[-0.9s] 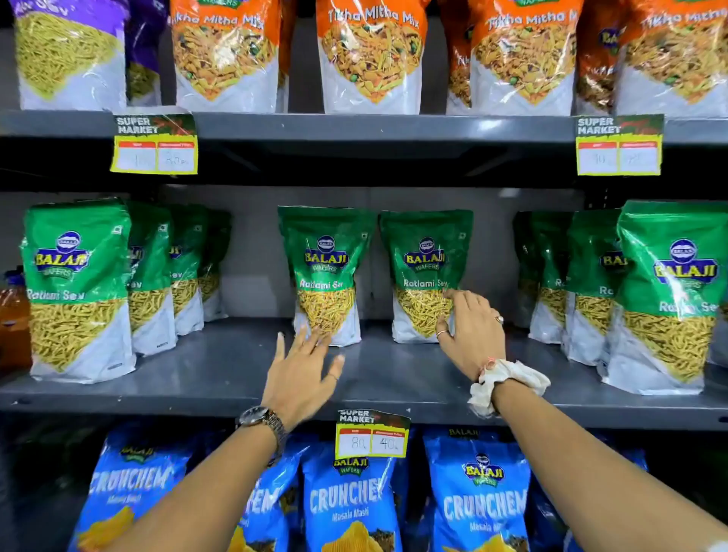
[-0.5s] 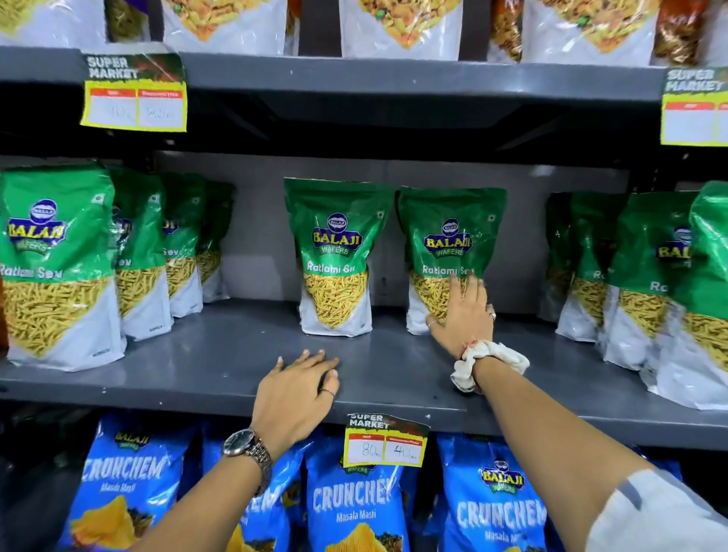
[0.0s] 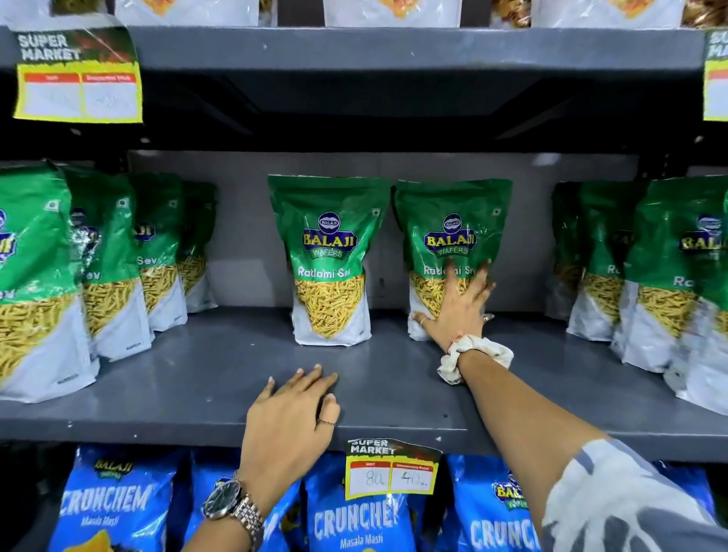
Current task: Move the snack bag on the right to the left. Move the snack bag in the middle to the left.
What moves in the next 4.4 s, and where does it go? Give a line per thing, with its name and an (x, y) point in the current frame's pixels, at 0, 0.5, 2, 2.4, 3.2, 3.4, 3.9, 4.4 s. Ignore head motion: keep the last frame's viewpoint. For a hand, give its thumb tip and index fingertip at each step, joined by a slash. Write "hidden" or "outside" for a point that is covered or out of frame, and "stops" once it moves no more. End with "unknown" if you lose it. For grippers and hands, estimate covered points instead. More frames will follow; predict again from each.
green Balaji Ratlami Sev bag: (452, 257) (453, 259) (500, 280) stops
left hand: (328, 397)/(333, 381) (328, 397)/(333, 379) (329, 400)/(334, 376) (329, 400)/(334, 375) (200, 392)/(212, 378) (172, 388)/(186, 373) (153, 399)/(176, 383) (151, 398)/(175, 386)
right hand: (414, 315)/(450, 261) (422, 314)/(450, 265) (456, 366)/(501, 288) (456, 366)/(502, 287) (381, 330)/(399, 274) (317, 321)/(337, 270) (288, 307)/(328, 253) (306, 316)/(333, 257)

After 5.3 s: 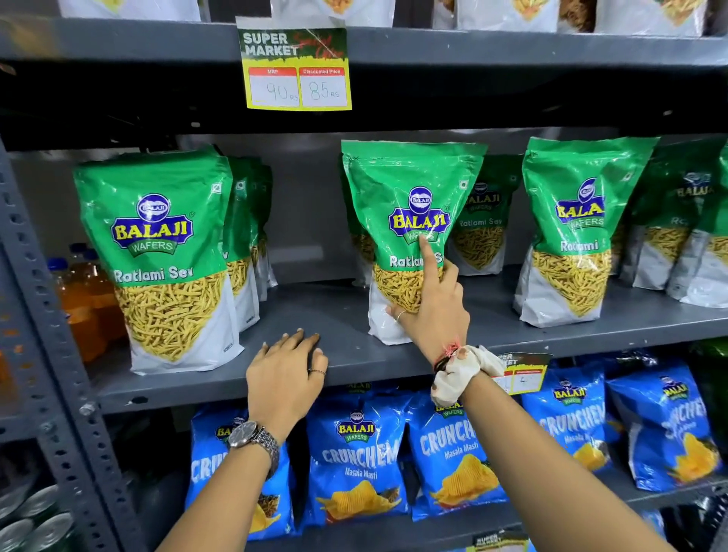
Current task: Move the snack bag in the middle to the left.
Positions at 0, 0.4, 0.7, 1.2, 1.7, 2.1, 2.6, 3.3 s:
right hand: (391, 308)/(424, 239) (397, 315)/(431, 242) (401, 319)/(436, 242) (399, 320)/(436, 250) (398, 329)/(415, 262) (393, 323)/(409, 259) (388, 320)/(403, 256) (387, 320)/(402, 258)

